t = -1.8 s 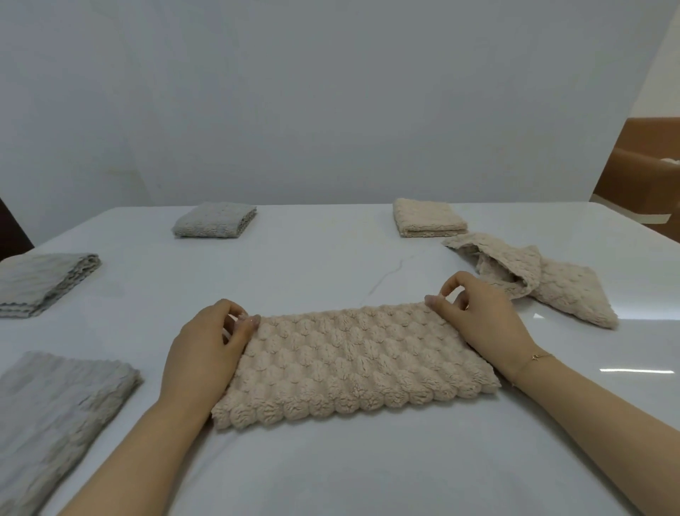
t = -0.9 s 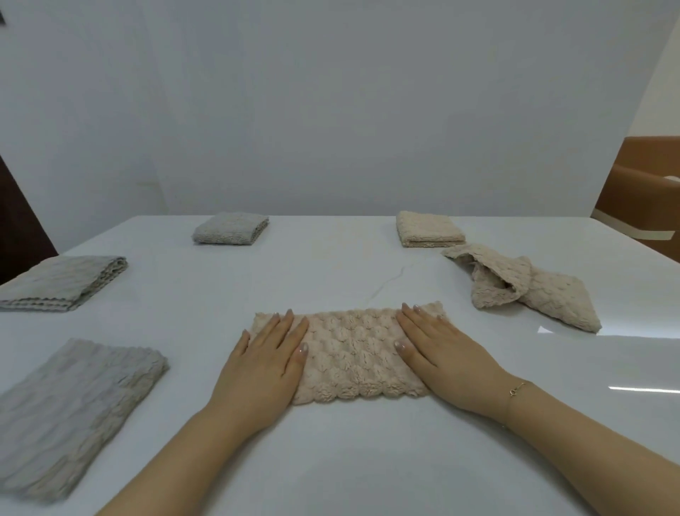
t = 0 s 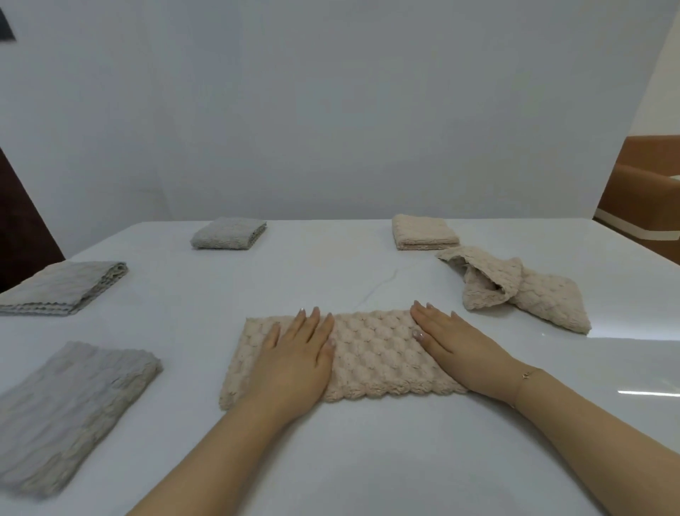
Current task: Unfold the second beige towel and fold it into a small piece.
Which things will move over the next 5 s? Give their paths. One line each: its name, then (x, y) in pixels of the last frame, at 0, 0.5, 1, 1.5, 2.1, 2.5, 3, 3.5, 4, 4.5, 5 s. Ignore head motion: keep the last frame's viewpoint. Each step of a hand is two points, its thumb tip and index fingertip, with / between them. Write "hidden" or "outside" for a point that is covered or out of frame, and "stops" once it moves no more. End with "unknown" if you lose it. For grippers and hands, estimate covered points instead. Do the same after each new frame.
beige textured towel: (354, 354) (354, 354) (337, 355) (338, 358) (335, 359) (303, 348) (289, 356) (286, 359) (278, 357) stops
left hand: (331, 336)/(330, 306) (280, 335)/(279, 312) (473, 396)/(451, 376) (419, 340)/(423, 349) (321, 354)/(335, 340) (241, 349)/(247, 336) (203, 341)/(214, 364) (211, 357)/(208, 369) (204, 352)/(203, 347) (298, 327)/(304, 302) (315, 339)/(306, 303)
right hand: (417, 333)/(409, 305) (419, 325)/(408, 309) (446, 311)/(436, 302) (455, 332)/(432, 303) (407, 316)/(404, 311) (302, 287)/(307, 288) (269, 304)/(282, 309) (270, 301)/(281, 307) (305, 298)/(308, 283) (327, 322)/(320, 301) (330, 320)/(321, 311)

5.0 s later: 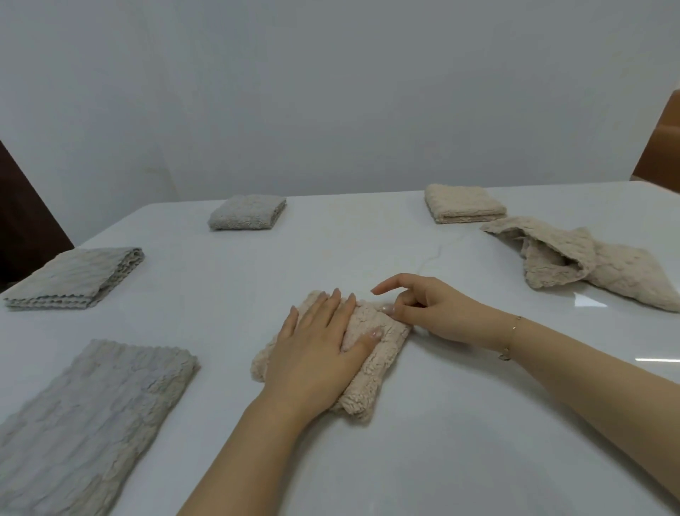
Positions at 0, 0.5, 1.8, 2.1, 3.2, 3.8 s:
beige textured towel: (335, 351) (335, 351) (344, 348) (379, 348) outside outside
left hand: (374, 329)/(355, 287) (380, 331)/(354, 286) (307, 322)/(294, 334) (337, 319)/(320, 307) outside/(619, 377) outside/(627, 369)
right hand: (385, 306)/(373, 296) (384, 300)/(382, 296) (377, 332)/(393, 326) (423, 319)/(416, 297) outside outside/(639, 355)

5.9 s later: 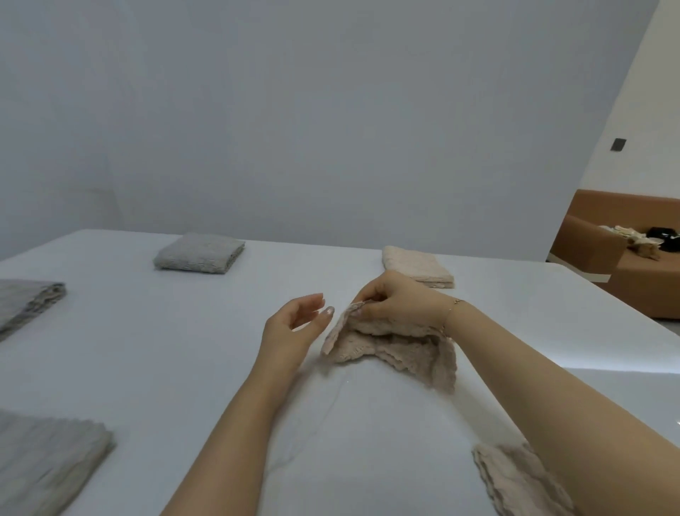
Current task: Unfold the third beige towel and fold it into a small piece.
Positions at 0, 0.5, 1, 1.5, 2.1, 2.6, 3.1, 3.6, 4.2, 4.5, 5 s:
beige textured towel: (395, 346) (384, 345) (341, 312) (337, 280) (331, 293) (331, 279) (334, 266) (341, 252) (349, 238) (343, 229) (348, 355)
left hand: (331, 312)/(326, 297) (322, 314)/(327, 316) (281, 263)/(308, 272) (318, 172)/(313, 202) (252, 169)/(265, 198) (250, 173)/(283, 211) (235, 161)/(253, 178) (239, 139)/(238, 157) (265, 172)/(271, 193) (245, 178)/(255, 191) (231, 339)/(240, 359)
right hand: (353, 310)/(349, 315) (345, 310)/(342, 310) (367, 264)/(368, 274) (395, 213)/(391, 223) (392, 257)/(391, 265) (421, 202)/(404, 220) (437, 188)/(422, 202) (456, 170)/(456, 180) (449, 194)/(438, 202) (446, 195)/(434, 204) (467, 330)/(466, 347)

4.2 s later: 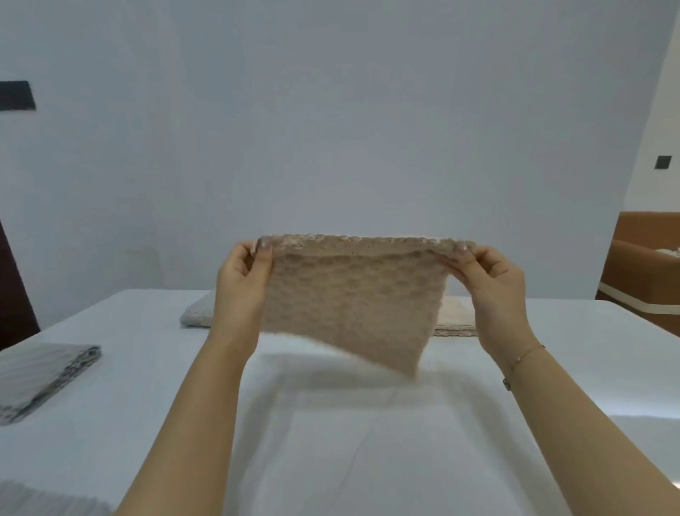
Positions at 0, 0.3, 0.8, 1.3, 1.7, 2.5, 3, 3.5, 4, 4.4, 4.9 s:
beige textured towel: (356, 296) (347, 289) (354, 427) (361, 490) (353, 445) (349, 442) (349, 444) (350, 444) (350, 444) (350, 444) (342, 447)
left hand: (269, 239)/(277, 256) (249, 247)/(260, 257) (229, 414)/(239, 436) (223, 447)/(192, 501) (256, 388)/(242, 420) (254, 388)/(245, 407) (254, 392)/(245, 403) (337, 419)/(331, 389) (307, 425)/(291, 388) (318, 418)/(312, 397) (476, 481)/(451, 473)
right hand: (455, 245)/(446, 253) (450, 248)/(440, 256) (484, 400)/(486, 419) (493, 445)/(505, 473) (418, 392)/(439, 406) (416, 378)/(428, 399) (416, 378)/(430, 395) (355, 428)/(352, 391) (399, 421)/(403, 385) (422, 404)/(420, 379) (467, 400)/(441, 379)

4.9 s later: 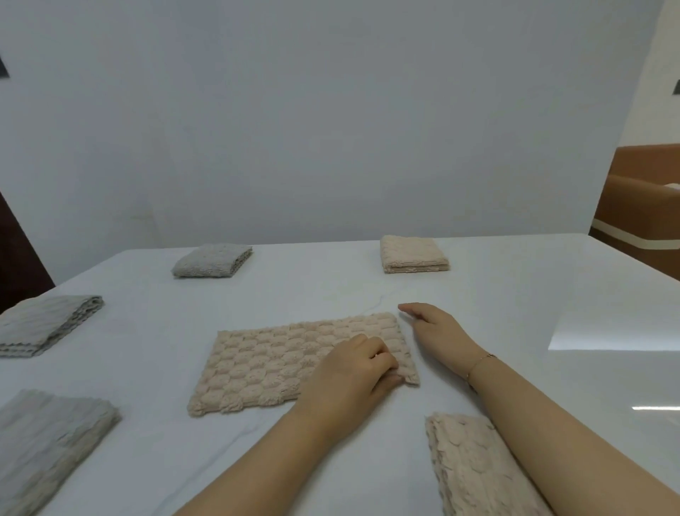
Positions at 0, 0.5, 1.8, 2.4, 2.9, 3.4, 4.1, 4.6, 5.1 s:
beige textured towel: (306, 362) (289, 358) (248, 365) (239, 366) (239, 370) (228, 377) stops
left hand: (406, 375)/(391, 374) (304, 332)/(308, 354) (209, 347)/(203, 345) (195, 357)/(196, 355) (230, 324)/(239, 313) (270, 355)/(260, 325) (196, 386)/(183, 400) (240, 408)/(225, 399) (231, 416)/(245, 408)
right hand: (416, 320)/(398, 305) (412, 344)/(379, 318) (261, 325)/(267, 330) (272, 338)/(273, 314) (288, 351)/(277, 323) (287, 354)/(291, 335) (262, 325)/(251, 319) (240, 365)/(226, 346) (248, 363)/(232, 346)

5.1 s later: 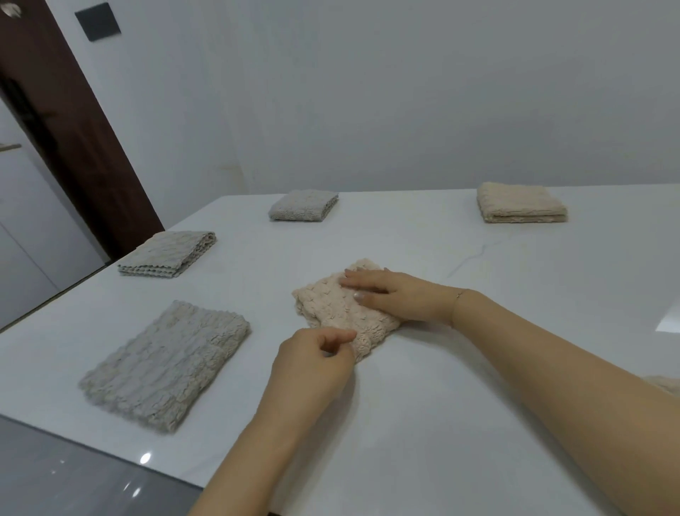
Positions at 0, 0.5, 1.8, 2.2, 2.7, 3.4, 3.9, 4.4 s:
beige textured towel: (351, 306) (351, 306) (426, 276) outside outside outside outside outside
left hand: (350, 338)/(363, 333) (370, 304)/(360, 276) (383, 273)/(358, 258) (594, 264)/(550, 227) outside outside outside outside
right hand: (356, 296)/(339, 280) (393, 288)/(396, 273) (445, 259)/(446, 242) outside outside outside outside outside

